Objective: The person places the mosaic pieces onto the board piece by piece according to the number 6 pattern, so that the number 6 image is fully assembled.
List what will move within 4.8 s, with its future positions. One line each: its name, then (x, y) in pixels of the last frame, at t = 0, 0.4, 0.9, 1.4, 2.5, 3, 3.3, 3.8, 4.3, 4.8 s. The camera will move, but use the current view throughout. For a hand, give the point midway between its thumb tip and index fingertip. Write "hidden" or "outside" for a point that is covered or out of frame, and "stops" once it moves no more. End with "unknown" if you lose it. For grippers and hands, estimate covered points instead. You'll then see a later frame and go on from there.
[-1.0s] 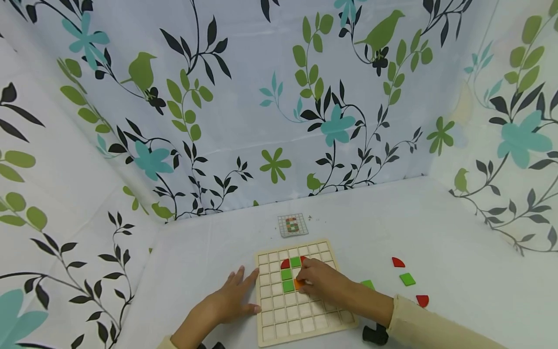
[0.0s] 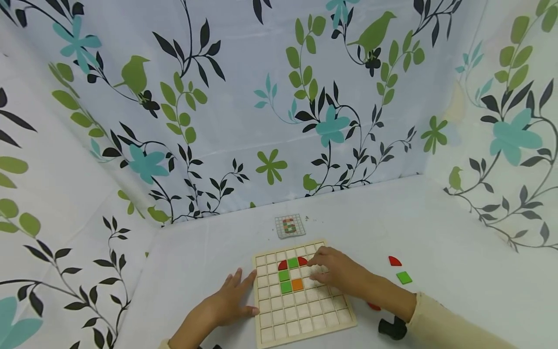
red quarter-circle tile: (394, 262) (394, 262) (394, 262) (393, 261) (393, 256) (369, 254) (344, 264) (316, 279) (310, 282) (306, 282)
right hand: (303, 271) (355, 250) (383, 256) (382, 259) (382, 258) (359, 255) (335, 266) (306, 280) (301, 282) (296, 282)

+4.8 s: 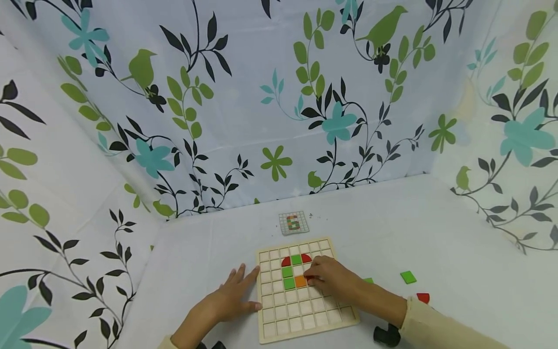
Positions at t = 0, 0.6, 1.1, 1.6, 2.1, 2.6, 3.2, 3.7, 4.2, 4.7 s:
green square tile: (369, 284) (369, 284) (369, 284) (368, 283) (366, 282) (347, 273) (299, 287) (294, 295) (290, 296) (288, 296)
right hand: (300, 279) (332, 258) (361, 272) (358, 284) (357, 284) (337, 275) (291, 288) (287, 297) (283, 300) (281, 300)

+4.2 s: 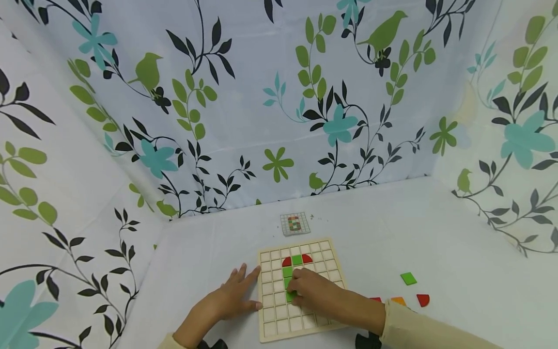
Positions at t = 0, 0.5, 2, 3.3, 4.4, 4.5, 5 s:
green square tile: (408, 278) (408, 278) (408, 280) (378, 271) (365, 273) stops
right hand: (283, 300) (282, 299) (401, 282) (372, 275) (359, 276) stops

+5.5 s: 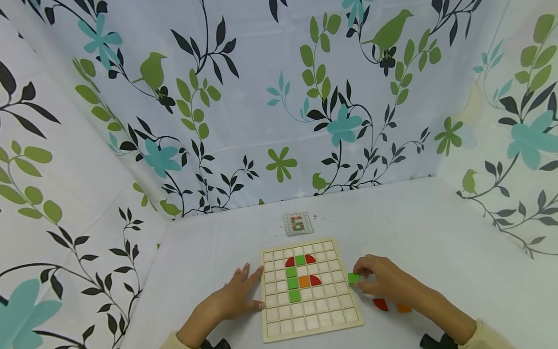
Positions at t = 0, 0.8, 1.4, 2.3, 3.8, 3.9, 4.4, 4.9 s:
green square tile: (354, 278) (323, 291) (319, 292) stops
right hand: (346, 282) (317, 294) (313, 296) (309, 295) (418, 301) stops

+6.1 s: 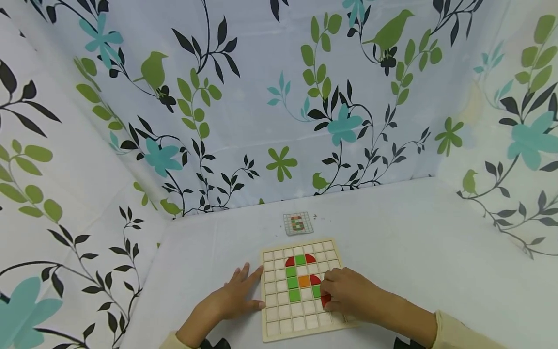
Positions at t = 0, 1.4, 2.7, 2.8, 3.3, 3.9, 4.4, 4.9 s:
orange square tile: (404, 304) (404, 304) (403, 304) (402, 304) (399, 302) (384, 286) (332, 283) (310, 302)
right hand: (319, 302) (309, 310) (393, 306) (392, 307) (387, 306) (373, 289) (324, 285) (303, 307)

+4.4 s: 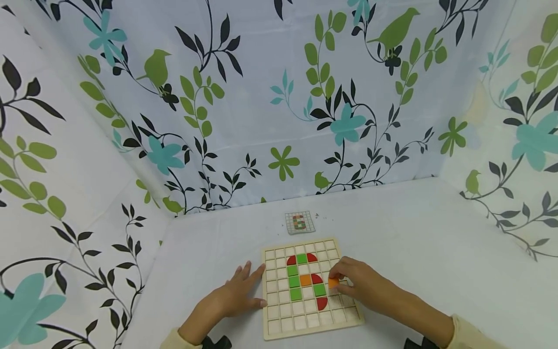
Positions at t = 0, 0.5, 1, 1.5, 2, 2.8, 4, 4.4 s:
orange square tile: (333, 283) (311, 302) (308, 306) stops
red quarter-circle tile: (382, 302) (382, 302) (382, 302) (382, 302) (382, 303) (381, 303) (362, 283) (316, 289)
right hand: (325, 285) (304, 307) (301, 311) (298, 311) (312, 301) (370, 306) (353, 287) (308, 292)

